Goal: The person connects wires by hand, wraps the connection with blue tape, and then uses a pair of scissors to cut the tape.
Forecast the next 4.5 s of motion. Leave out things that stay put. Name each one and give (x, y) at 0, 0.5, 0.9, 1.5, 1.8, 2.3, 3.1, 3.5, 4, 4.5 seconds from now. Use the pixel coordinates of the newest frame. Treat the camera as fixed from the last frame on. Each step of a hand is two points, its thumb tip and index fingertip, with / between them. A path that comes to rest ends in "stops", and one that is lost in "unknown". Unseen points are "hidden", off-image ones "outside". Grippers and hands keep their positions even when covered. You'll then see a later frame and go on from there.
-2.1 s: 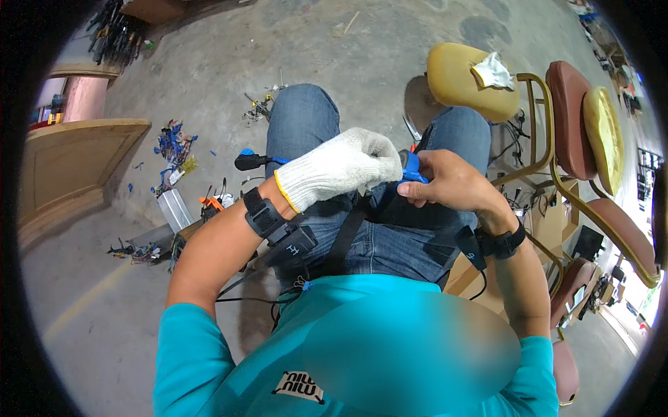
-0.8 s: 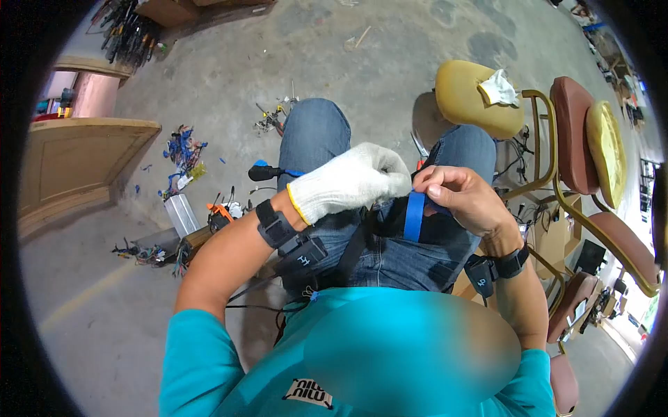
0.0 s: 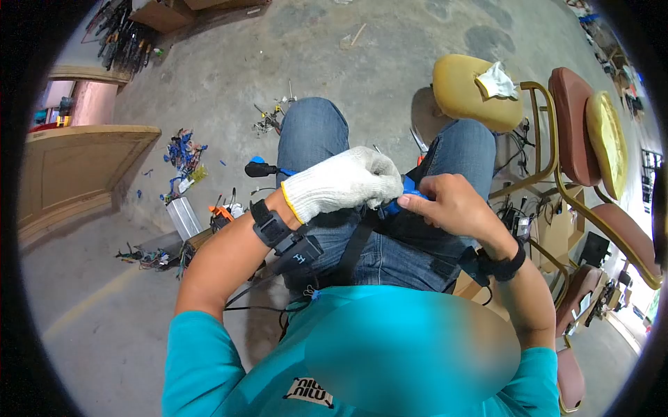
roll of blue tape: (403, 194) (402, 180) (398, 157) (404, 202) (410, 193) (403, 212) (383, 217) (384, 197) (377, 166) (366, 163)
black cable with plug and taped joint: (409, 194) (408, 191) (406, 186) (390, 176) (398, 172) (385, 191) (392, 194) (381, 187) (382, 191) (385, 192)
left hand: (402, 191)/(392, 198) (397, 191)/(384, 199) (398, 187)/(389, 194) (387, 185)/(383, 190) (385, 185)/(383, 189) (384, 170)/(381, 196) (390, 194)/(372, 206) (391, 161)/(385, 181) (387, 173)/(388, 176) (385, 180)/(383, 166)
right hand: (403, 204)/(422, 201) (406, 199)/(401, 201) (417, 192)/(400, 176) (418, 215)/(400, 202) (435, 202)/(428, 198) (404, 177)/(413, 211) (391, 203)/(402, 195) (392, 193)/(407, 186) (397, 196)/(405, 189) (399, 193)/(407, 192)

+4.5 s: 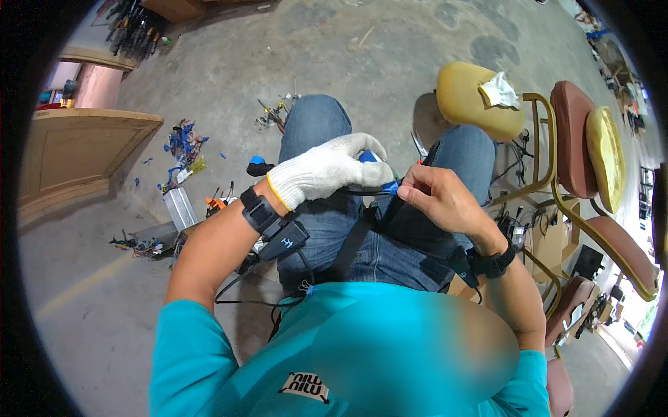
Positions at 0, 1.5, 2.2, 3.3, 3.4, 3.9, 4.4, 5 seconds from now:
roll of blue tape: (368, 161) (386, 181) (391, 189) (384, 160) (384, 163) (379, 160) (395, 200) (395, 195)
black cable with plug and taped joint: (385, 191) (382, 189) (377, 178) (396, 180) (386, 182) (396, 177) (400, 170) (404, 172)
left hand: (387, 179)/(384, 165) (384, 171)/(383, 181) (385, 207)/(402, 153) (395, 186)/(397, 144) (389, 158)/(390, 145) (388, 178)/(388, 148) (396, 187)/(391, 171) (392, 186)/(389, 174)
right hand: (399, 191)/(406, 192) (397, 186)/(407, 195) (403, 172)/(411, 185) (402, 176)/(411, 191) (400, 177)/(411, 191) (406, 172)/(415, 186) (408, 164)/(418, 178) (403, 170)/(410, 187)

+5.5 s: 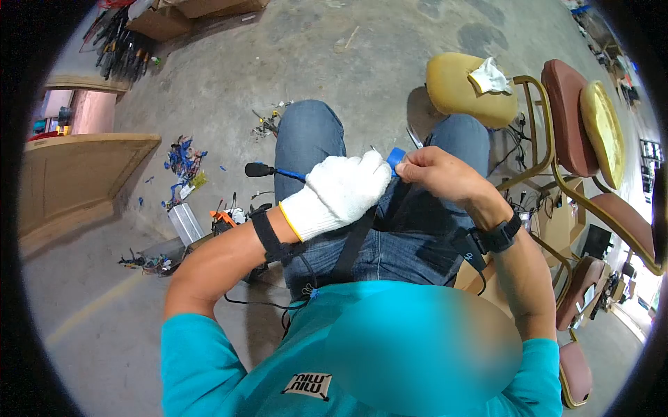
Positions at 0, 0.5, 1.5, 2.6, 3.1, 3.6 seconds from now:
roll of blue tape: (394, 163) (394, 168) (387, 181) (393, 183) (397, 159) (384, 142)
left hand: (377, 184)/(376, 173) (380, 189)/(389, 161) (381, 175)/(382, 169) (392, 172)/(384, 163) (391, 161)/(379, 189) (396, 148)/(395, 154)
right hand: (395, 167)/(403, 184) (401, 163)/(416, 181) (407, 172)/(404, 163) (409, 171)/(409, 170) (415, 175)/(414, 172) (407, 187)/(406, 180)

